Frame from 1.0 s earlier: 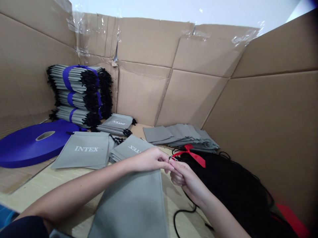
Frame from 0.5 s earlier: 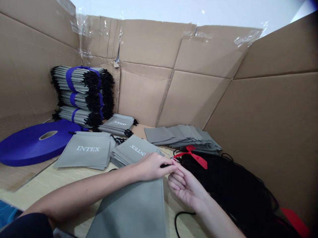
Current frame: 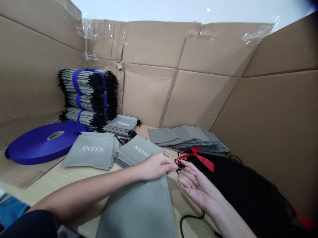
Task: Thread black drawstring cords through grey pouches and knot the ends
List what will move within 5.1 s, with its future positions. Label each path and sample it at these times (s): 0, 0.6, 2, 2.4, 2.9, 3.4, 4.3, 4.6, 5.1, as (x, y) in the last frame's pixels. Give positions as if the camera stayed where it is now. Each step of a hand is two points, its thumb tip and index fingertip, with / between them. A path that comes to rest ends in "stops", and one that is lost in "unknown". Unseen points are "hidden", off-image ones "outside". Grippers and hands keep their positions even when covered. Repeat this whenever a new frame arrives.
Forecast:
grey INTEX pouch with black drawstring: (138, 209) (143, 202) (133, 191) (131, 202) (130, 200) (131, 198) (132, 197) (134, 198) (137, 200)
left hand: (178, 167)/(168, 174) (176, 160)/(169, 168) (170, 147)/(159, 156) (171, 162)/(164, 173) (167, 165)/(158, 171) (166, 169)/(161, 173) (165, 166)/(162, 169) (165, 163)/(161, 168) (170, 162)/(167, 168)
right hand: (184, 159)/(197, 173) (187, 155)/(195, 173) (181, 156)/(175, 160) (167, 164)/(163, 165) (172, 162)/(175, 172) (175, 163)/(178, 169) (177, 160)/(179, 163) stops

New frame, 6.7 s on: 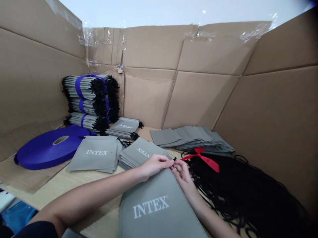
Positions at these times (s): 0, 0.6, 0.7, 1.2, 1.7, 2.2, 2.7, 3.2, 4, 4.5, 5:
grey INTEX pouch with black drawstring: (153, 209) (166, 218) (166, 219) (160, 223) (164, 223) (168, 218) (165, 215) (162, 222) (152, 214) (153, 218) (156, 218)
left hand: (176, 161)/(173, 169) (176, 170)/(174, 171) (175, 172)/(175, 171) (170, 181)/(173, 173) (178, 181)/(179, 175) (178, 172)/(170, 166) (179, 167)/(172, 163) (176, 170)/(170, 165) (172, 171)/(174, 170) (177, 173)/(180, 172) (173, 171)/(174, 165)
right hand: (173, 167)/(173, 165) (179, 171)/(176, 173) (181, 172)/(174, 173) (175, 180)/(169, 183) (175, 179)/(172, 183) (176, 168)/(173, 164) (177, 165)/(177, 165) (176, 170)/(177, 171) (174, 171)/(174, 170) (180, 169)/(177, 170) (175, 166)/(174, 168)

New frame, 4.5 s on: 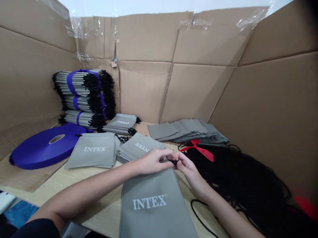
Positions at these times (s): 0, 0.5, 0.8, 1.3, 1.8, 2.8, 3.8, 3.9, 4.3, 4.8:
grey INTEX pouch with black drawstring: (152, 206) (155, 206) (156, 207) (153, 206) (150, 205) (151, 204) (144, 205) (144, 204) (154, 208) (142, 201)
left hand: (174, 164)/(177, 163) (170, 163)/(171, 157) (170, 162)/(169, 159) (170, 162)/(167, 163) (172, 161)/(168, 165) (173, 157)/(181, 156) (175, 162)/(174, 167) (175, 161)/(175, 166) (178, 158)/(178, 164) (172, 164)/(171, 167)
right hand: (177, 160)/(174, 162) (172, 158)/(172, 160) (172, 157)/(173, 161) (171, 158)/(171, 164) (174, 154)/(177, 165) (183, 150)/(187, 163) (176, 155)/(178, 166) (177, 155)/(179, 165) (185, 153)/(190, 166) (171, 164)/(169, 164)

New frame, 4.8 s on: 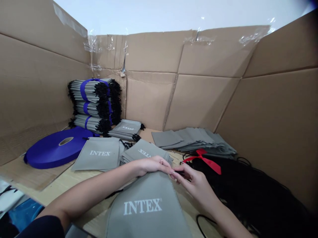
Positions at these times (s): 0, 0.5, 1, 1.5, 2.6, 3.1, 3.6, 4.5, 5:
grey INTEX pouch with black drawstring: (144, 210) (150, 215) (136, 202) (138, 207) (128, 201) (137, 209) (138, 213) (133, 208) (132, 204)
left hand: (176, 173)/(175, 177) (185, 173)/(178, 178) (177, 185)/(172, 188) (185, 181)/(178, 190) (178, 171)/(172, 178) (176, 168)/(169, 177) (178, 170)/(174, 176) (177, 167)/(173, 177) (177, 168)/(170, 175)
right hand: (174, 173)/(172, 173) (181, 175)/(185, 177) (177, 178)/(181, 181) (184, 177)/(182, 185) (181, 169)/(174, 178) (181, 162)/(190, 181) (183, 161)/(187, 181) (173, 169)/(175, 175) (182, 167)/(187, 174)

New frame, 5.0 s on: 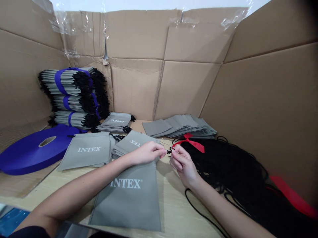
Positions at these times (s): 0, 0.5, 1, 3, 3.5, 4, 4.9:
grey INTEX pouch with black drawstring: (127, 192) (123, 193) (127, 194) (86, 156) (91, 152) stops
left hand: (167, 152)/(161, 160) (167, 155)/(161, 163) (167, 154)/(163, 163) (91, 143)/(93, 135) (98, 143)/(101, 134) (124, 136)/(129, 131) (164, 147)/(164, 148)
right hand: (171, 151)/(176, 156) (178, 146)/(170, 154) (165, 153)/(165, 164) unknown

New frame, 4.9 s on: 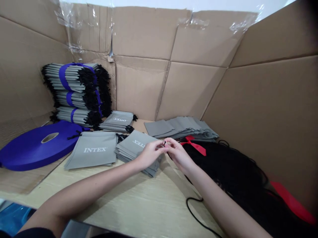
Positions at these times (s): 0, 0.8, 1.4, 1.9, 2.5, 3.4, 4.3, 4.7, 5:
black drawstring cord: (171, 146) (149, 150) (152, 165) (150, 170) (149, 169) (148, 168) (158, 204) (162, 204) (157, 195)
long thin metal threading needle: hidden hidden (161, 138) (157, 143) (157, 145) (157, 148) (196, 167) (197, 173) (195, 172)
left hand: (170, 150)/(169, 150) (119, 121)/(121, 124) (140, 136)/(141, 138) (139, 137)/(140, 138) (140, 140)/(140, 138) (139, 137)/(137, 142) (159, 151)/(154, 153) (167, 157)/(161, 156) (166, 150)/(163, 154)
right hand: (164, 144)/(164, 144) (180, 150)/(179, 157) (175, 149)/(171, 146) (181, 154)/(170, 149) (183, 153)/(171, 147) (185, 153)/(173, 152) (158, 172)/(150, 156) (157, 166)/(156, 157) (160, 163)/(158, 158)

